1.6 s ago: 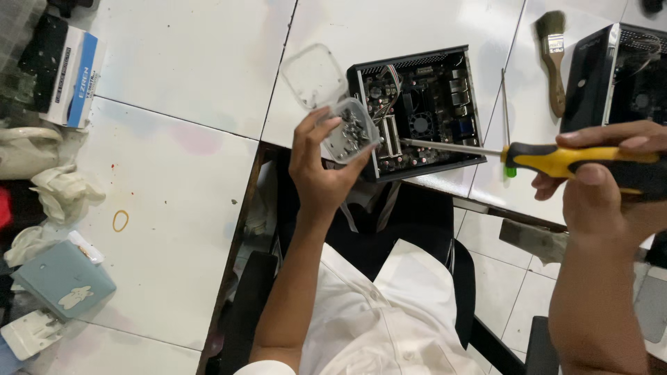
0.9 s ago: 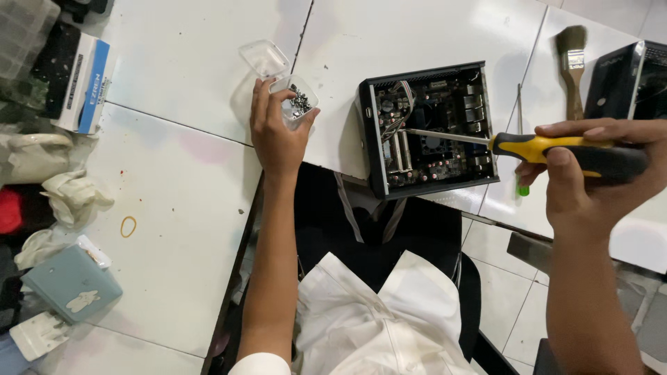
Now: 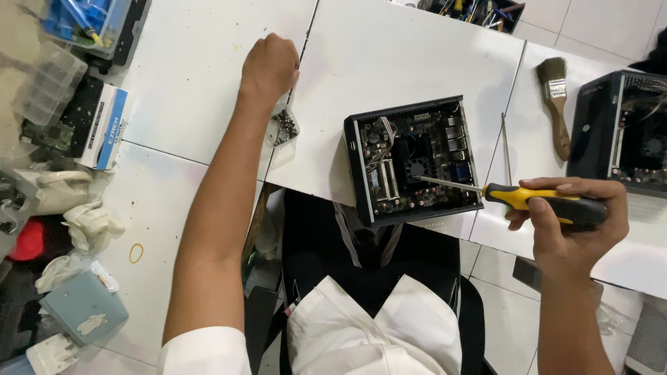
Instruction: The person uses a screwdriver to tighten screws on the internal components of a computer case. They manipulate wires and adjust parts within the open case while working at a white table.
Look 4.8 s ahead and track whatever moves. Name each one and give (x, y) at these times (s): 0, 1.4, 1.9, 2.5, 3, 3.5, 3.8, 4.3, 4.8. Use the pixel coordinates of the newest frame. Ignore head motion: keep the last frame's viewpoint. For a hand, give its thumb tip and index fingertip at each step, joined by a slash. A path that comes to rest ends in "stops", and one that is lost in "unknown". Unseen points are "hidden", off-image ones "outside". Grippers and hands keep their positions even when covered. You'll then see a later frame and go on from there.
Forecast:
yellow and black screwdriver: (521, 198) (504, 209) (511, 211) (471, 183) (433, 112) (403, 103) (400, 102) (401, 104) (473, 120)
tiny metal screw: hidden (369, 161) (369, 161) (382, 136) hidden hidden hidden hidden hidden
bundle of thin white wires: (385, 141) (385, 141) (385, 141) (385, 141) (388, 130) (390, 130) (391, 132) (390, 135) (391, 127)
left hand: (289, 71)/(289, 70) (366, 162)/(368, 158) (366, 164)/(368, 158) (383, 159)/(390, 152) (439, 220)/(420, 162) (438, 220)/(420, 161) (436, 221)/(421, 162) (438, 220)/(422, 161) (428, 193)/(411, 182)
right hand: (536, 194)/(569, 189) (525, 224)/(568, 210) (530, 231)/(578, 213) (485, 199)/(519, 193) (421, 117)/(443, 96) (393, 113)/(401, 89) (397, 114)/(395, 86) (398, 118)/(397, 90) (464, 138)/(496, 101)

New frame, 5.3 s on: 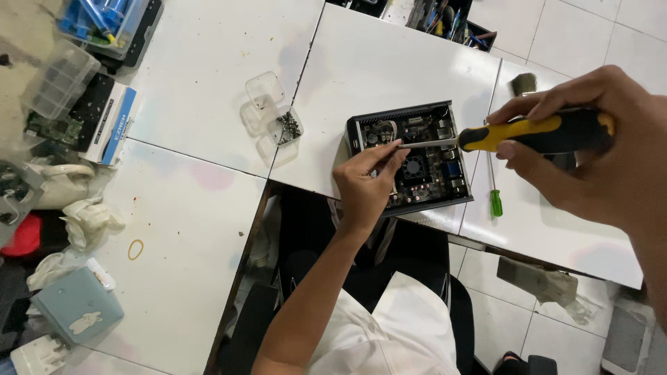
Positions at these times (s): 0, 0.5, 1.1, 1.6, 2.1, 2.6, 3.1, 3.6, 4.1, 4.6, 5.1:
yellow and black screwdriver: (505, 134) (501, 140) (514, 124) (471, 169) (467, 186) (457, 193) (447, 189) (430, 189) (456, 139) (456, 160) (470, 163)
tiny metal screw: (399, 146) (386, 134) hidden hidden hidden hidden hidden (412, 141) (384, 141) (396, 154) (395, 157)
left hand: (408, 154)/(399, 143) (385, 139)/(378, 131) (419, 149)/(408, 123) (443, 175)/(452, 165) (433, 199)/(412, 136) (427, 194)/(417, 163) (442, 192)/(425, 131) (419, 150)/(416, 136) (386, 144)/(384, 139) (393, 154)/(396, 153) (389, 156)/(393, 153)
right hand: (498, 151)/(534, 114) (503, 155)/(534, 119) (496, 109)/(505, 103) (430, 158)/(418, 167) (426, 170)/(421, 184) (430, 179)/(421, 185) (420, 170)/(416, 176) (415, 144)/(403, 150) (446, 130)/(448, 116) (434, 166)/(443, 152) (474, 164)/(494, 152)

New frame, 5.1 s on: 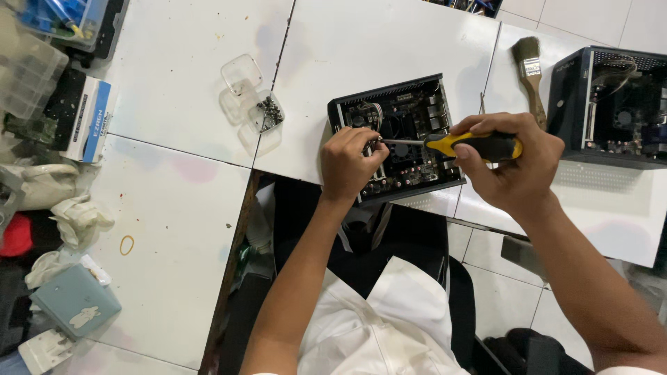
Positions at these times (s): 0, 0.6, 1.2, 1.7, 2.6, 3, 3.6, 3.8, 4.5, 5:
yellow and black screwdriver: (452, 145) (443, 143) (438, 143) (443, 133) (404, 89) (385, 83) (380, 81) (379, 80) (376, 83) (391, 81)
left hand: (375, 139)/(378, 136) (378, 141)/(379, 139) (378, 140)/(378, 139) (378, 137)/(377, 126) (422, 159)/(382, 119) (420, 160)/(382, 120) (417, 160)/(381, 121) (418, 160)/(382, 122) (419, 161)/(381, 122) (418, 155)/(383, 119)
right hand: (456, 146)/(478, 131) (444, 145)/(464, 131) (439, 153)/(460, 131) (445, 142)/(468, 120) (398, 95)/(417, 70) (378, 90)/(390, 66) (372, 90)/(380, 69) (370, 90)/(378, 67) (366, 94)/(373, 70) (385, 95)/(395, 68)

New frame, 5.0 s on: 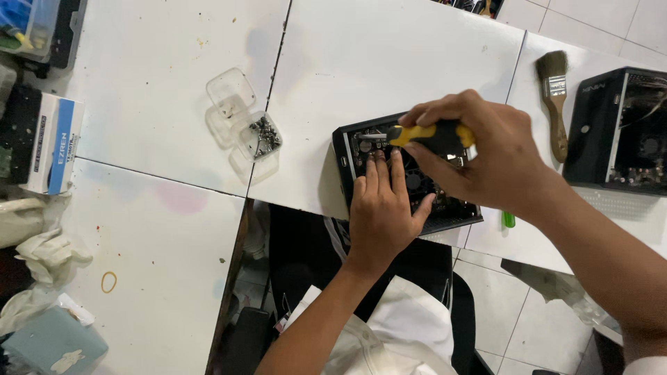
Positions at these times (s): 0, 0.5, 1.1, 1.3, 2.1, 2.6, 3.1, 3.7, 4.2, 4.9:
yellow and black screwdriver: (417, 135) (520, 142) (448, 120) (439, 119) (407, 159) (410, 152) (457, 151) (496, 162) (518, 177) (464, 127)
bundle of thin white wires: (381, 144) (389, 138) (385, 138) (393, 139) (389, 136) (382, 134) (395, 144) stops
left hand: (433, 194)/(396, 152) (432, 191)/(397, 149) (434, 192)/(398, 150) (433, 191)/(398, 149) (420, 199)/(396, 169) (422, 197)/(397, 165) (407, 184)/(404, 182) (391, 156)/(375, 131) (398, 162)/(387, 145) (370, 156)/(354, 130)
right hand: (408, 148)/(424, 122) (550, 152)/(584, 130) (453, 133)/(474, 106) (445, 128)/(468, 103) (396, 172)/(409, 152) (402, 161)/(417, 143) (461, 163)/(491, 137) (505, 176)/(536, 147) (527, 187)/(572, 159) (465, 133)/(494, 101)

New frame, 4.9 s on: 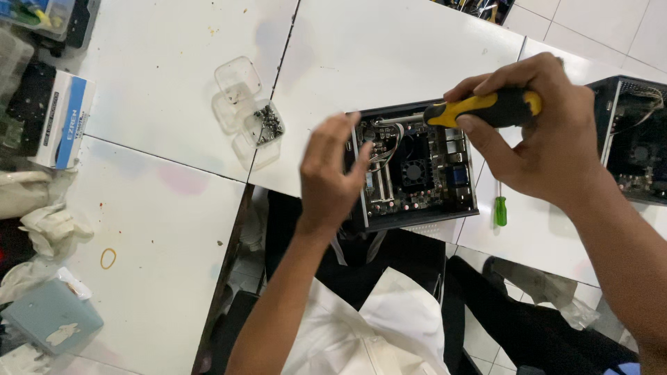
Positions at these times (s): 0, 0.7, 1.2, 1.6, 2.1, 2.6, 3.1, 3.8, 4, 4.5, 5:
yellow and black screwdriver: (459, 111) (402, 104) (403, 128) (411, 126) (401, 130) (398, 131) (405, 130) (416, 127) (437, 122) (489, 138) (511, 150)
left hand: (369, 143)/(355, 116) (430, 195)/(402, 144) (424, 193)/(397, 150) (421, 194)/(403, 153) (419, 190)/(399, 159) (420, 191)/(399, 164) (417, 194)/(400, 161) (416, 190)/(403, 155) (408, 184)/(405, 165) (389, 148)/(376, 117) (374, 143)/(366, 124)
right hand: (459, 119)/(486, 87) (397, 117)/(409, 89) (397, 141)/(406, 115) (408, 138)/(421, 113) (391, 141)/(399, 118) (386, 143)/(393, 119) (397, 141)/(406, 118) (406, 141)/(420, 114) (431, 137)/(453, 105) (484, 147)/(519, 114) (504, 158)/(547, 129)

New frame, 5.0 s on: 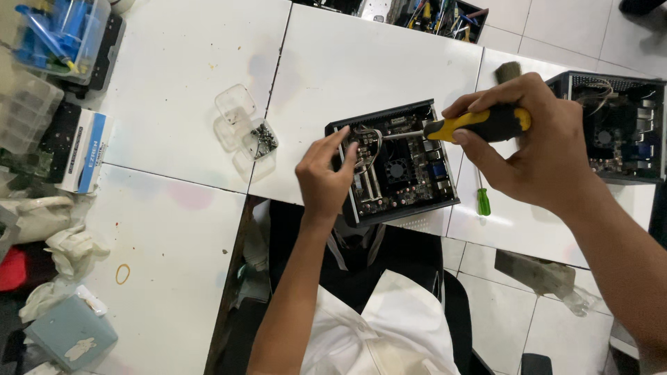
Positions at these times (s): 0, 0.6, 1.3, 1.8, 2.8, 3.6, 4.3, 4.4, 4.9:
yellow and black screwdriver: (456, 127) (409, 143) (417, 136) (439, 144) (471, 150) (464, 126) (403, 146) (403, 145) (401, 134)
tiny metal screw: hidden hidden hidden (369, 147) (373, 161) (369, 136) hidden hidden hidden
left hand: (356, 145)/(346, 129) (351, 172)/(348, 150) (366, 164)/(350, 146) (375, 151)/(367, 141) (382, 163)/(373, 155) (368, 161)/(350, 132) (374, 182)/(369, 179) stops
right hand: (453, 135)/(480, 106) (399, 149)/(409, 132) (418, 142)/(431, 123) (444, 153)/(464, 129) (481, 140)/(522, 123) (487, 109)/(512, 103) (394, 145)/(415, 130) (395, 142)/(413, 129) (397, 135)/(416, 118)

